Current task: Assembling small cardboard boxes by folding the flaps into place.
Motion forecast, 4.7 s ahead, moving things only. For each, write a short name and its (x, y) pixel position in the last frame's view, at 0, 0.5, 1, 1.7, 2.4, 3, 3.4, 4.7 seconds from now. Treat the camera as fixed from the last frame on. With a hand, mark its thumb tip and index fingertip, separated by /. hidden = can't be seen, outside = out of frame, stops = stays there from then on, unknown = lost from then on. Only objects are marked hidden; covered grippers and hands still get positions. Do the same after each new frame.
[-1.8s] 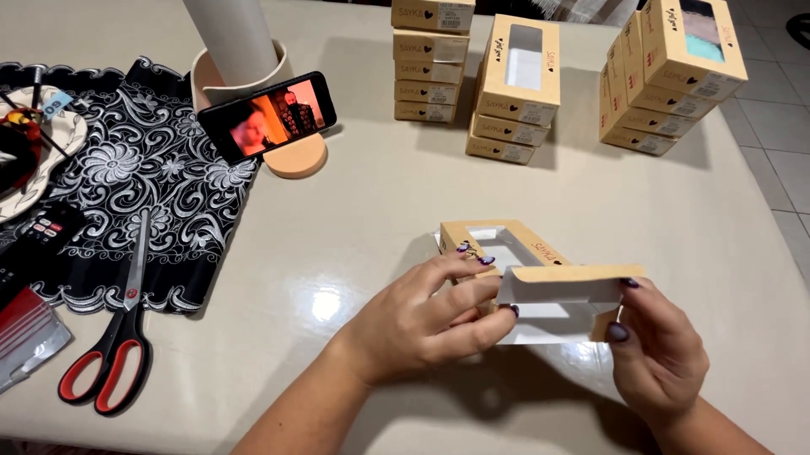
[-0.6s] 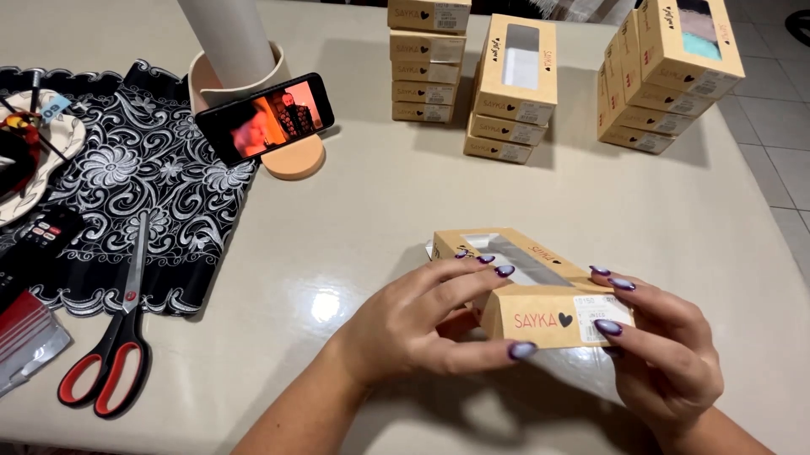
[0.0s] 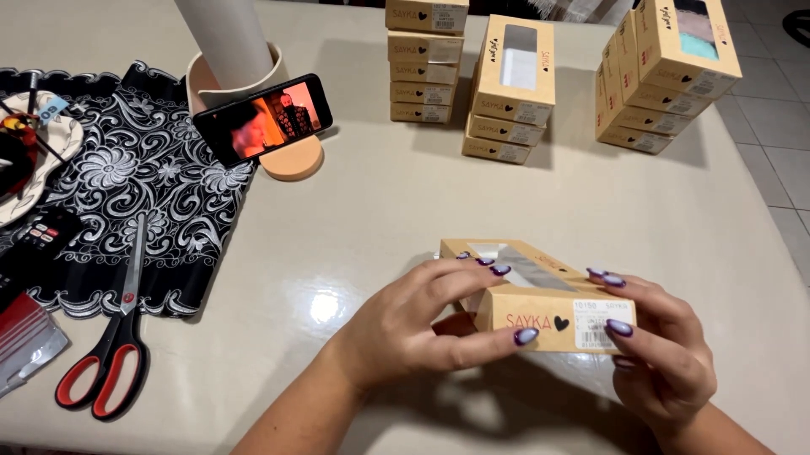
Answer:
tan cardboard window box: (532, 293) (537, 298) (536, 298) (539, 296) (559, 252) (558, 324) (554, 317) (565, 318)
left hand: (487, 311)/(521, 335) (496, 320)/(523, 354) (497, 325)/(519, 348) (507, 334)/(525, 352) (503, 325)/(521, 307) (472, 338)/(505, 338) (491, 330)/(474, 296) (496, 349)/(470, 286)
right hand: (631, 361)/(616, 332) (644, 356)/(622, 330) (635, 362)/(619, 335) (614, 343)/(605, 340) (598, 286)/(608, 224) (584, 354)/(625, 339) (578, 358)/(605, 343) (621, 354)/(693, 290)

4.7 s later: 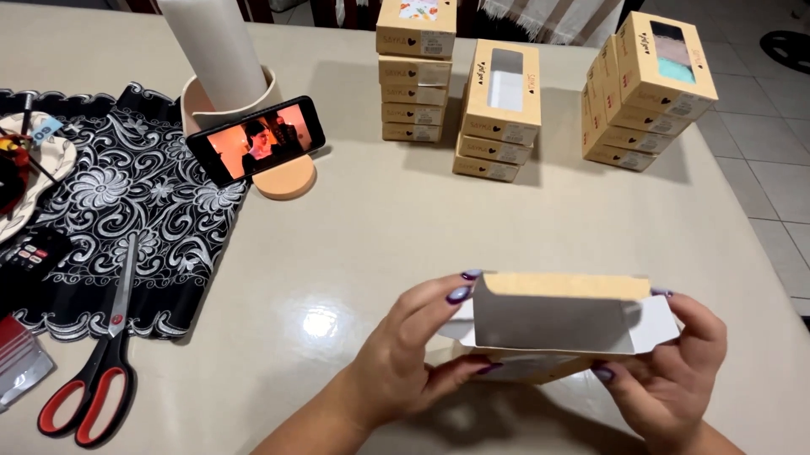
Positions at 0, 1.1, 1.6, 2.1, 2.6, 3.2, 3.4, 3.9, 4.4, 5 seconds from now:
left hand: (482, 362)/(455, 301) (483, 364)/(492, 328) (489, 370)/(486, 329) (488, 370)/(498, 344) (485, 365)/(503, 361) (500, 371)/(511, 372) (488, 372)/(514, 366) (492, 373)/(514, 365) (492, 370)/(516, 363) (492, 366)/(516, 358)
right hand: (608, 366)/(674, 303) (599, 388)/(662, 320) (602, 376)/(612, 354) (597, 368)/(689, 377) (597, 373)/(633, 362) (599, 368)/(632, 356) (598, 366)/(633, 350) (594, 362)/(624, 347) (594, 361)/(627, 348) (597, 361)/(619, 350)

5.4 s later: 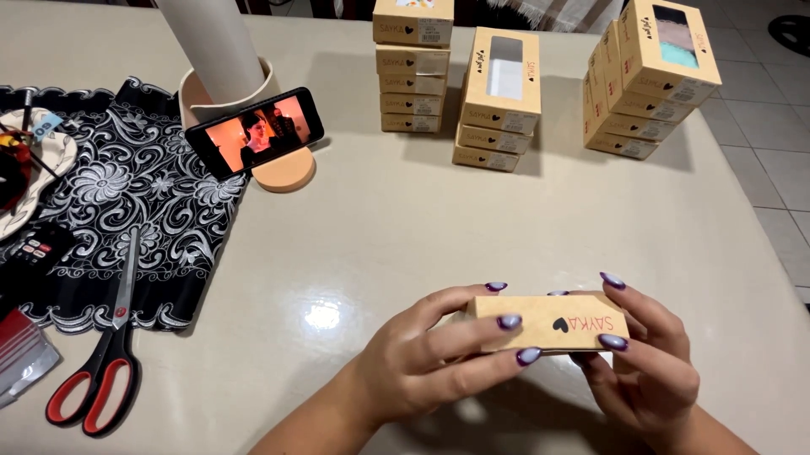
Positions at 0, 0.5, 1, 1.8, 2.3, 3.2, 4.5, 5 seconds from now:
tan cardboard window box: (544, 325) (537, 328) (499, 262) (515, 276) (503, 288) (502, 287) (514, 306) (524, 289)
left hand: (501, 358)/(523, 355) (481, 340)/(508, 331) (433, 303)/(400, 264) (471, 300)/(470, 256) (456, 289)/(479, 267) (444, 290)/(474, 264) (447, 302)/(472, 276) (470, 305)/(507, 298)
right hand: (598, 356)/(616, 349) (574, 372)/(657, 322) (563, 316)/(577, 234) (588, 334)/(610, 304) (551, 356)/(590, 314) (585, 339)/(594, 351) (598, 321)/(615, 341) (612, 313)/(622, 350)

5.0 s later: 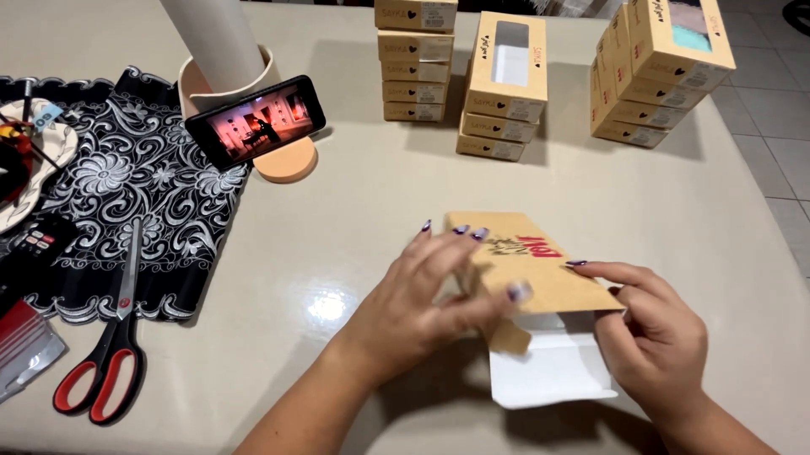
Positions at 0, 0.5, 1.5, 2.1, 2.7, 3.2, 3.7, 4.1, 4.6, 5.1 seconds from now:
tan cardboard window box: (529, 284) (541, 262) (525, 265) (506, 287) (505, 284) (536, 307) (568, 349) (580, 326) (572, 339) (553, 359)
left hand: (473, 300)/(511, 294) (438, 315)/(465, 296) (515, 385)/(542, 368) (520, 373)/(526, 366) (519, 370)/(519, 361) (512, 366)/(499, 362) (502, 343)/(525, 354) (493, 327)/(525, 317) (498, 340)/(526, 337) (506, 377)/(528, 405)
right hand: (619, 308)/(629, 346) (621, 294)/(643, 327) (598, 290)/(621, 329) (640, 353)/(623, 330) (583, 357)/(576, 354) (620, 364)/(608, 356) (641, 408)/(633, 415) (627, 336)/(718, 356) (621, 340)/(624, 327) (586, 398)/(601, 394)

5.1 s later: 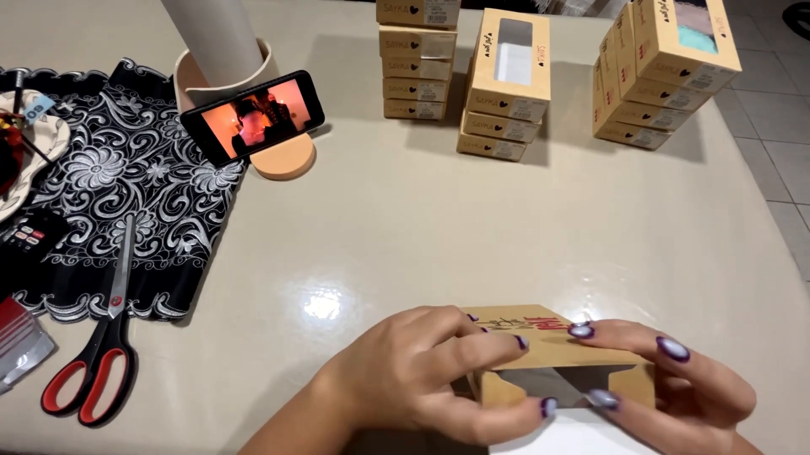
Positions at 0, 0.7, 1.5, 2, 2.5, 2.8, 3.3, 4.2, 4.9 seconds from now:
tan cardboard window box: (554, 364) (568, 322) (556, 259) (559, 243) (531, 277) (538, 274) (556, 272) (549, 290) (535, 311)
left hand: (506, 381)/(529, 411) (462, 333)/(491, 273) (460, 289)/(467, 250) (470, 302)/(455, 233) (483, 310)/(509, 288) (488, 325)/(504, 311) (479, 308)/(485, 282) (471, 304)/(503, 278) (441, 312)/(454, 297)
right hand: (587, 403)/(602, 400) (602, 340)/(642, 309) (614, 316)/(649, 223) (584, 281)/(585, 323) (568, 322)/(584, 278) (599, 302)/(583, 265) (600, 296)/(596, 261) (586, 301)/(587, 258) (576, 325)/(566, 291)

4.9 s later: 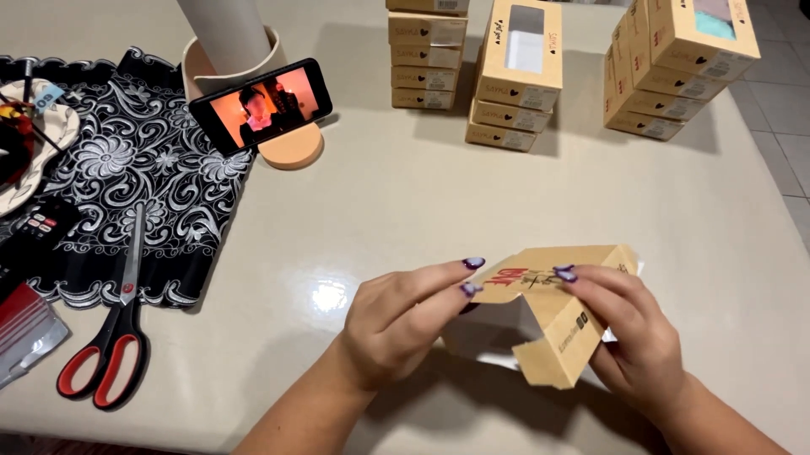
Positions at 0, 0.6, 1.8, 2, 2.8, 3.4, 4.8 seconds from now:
tan cardboard window box: (547, 303) (565, 298) (582, 282) (577, 282) (603, 262) (566, 253) (519, 292)
left hand: (453, 304)/(465, 288) (487, 306)/(514, 285) (449, 301)/(461, 293) (447, 301)/(462, 300) (507, 316)/(508, 312) (509, 315)/(514, 292) (483, 273)/(484, 255)
right hand: (587, 318)/(578, 284) (583, 320)/(580, 281) (618, 316)/(623, 295) (622, 312)/(625, 293) (569, 319)/(597, 263) (573, 308)/(584, 270) (573, 301)/(576, 335)

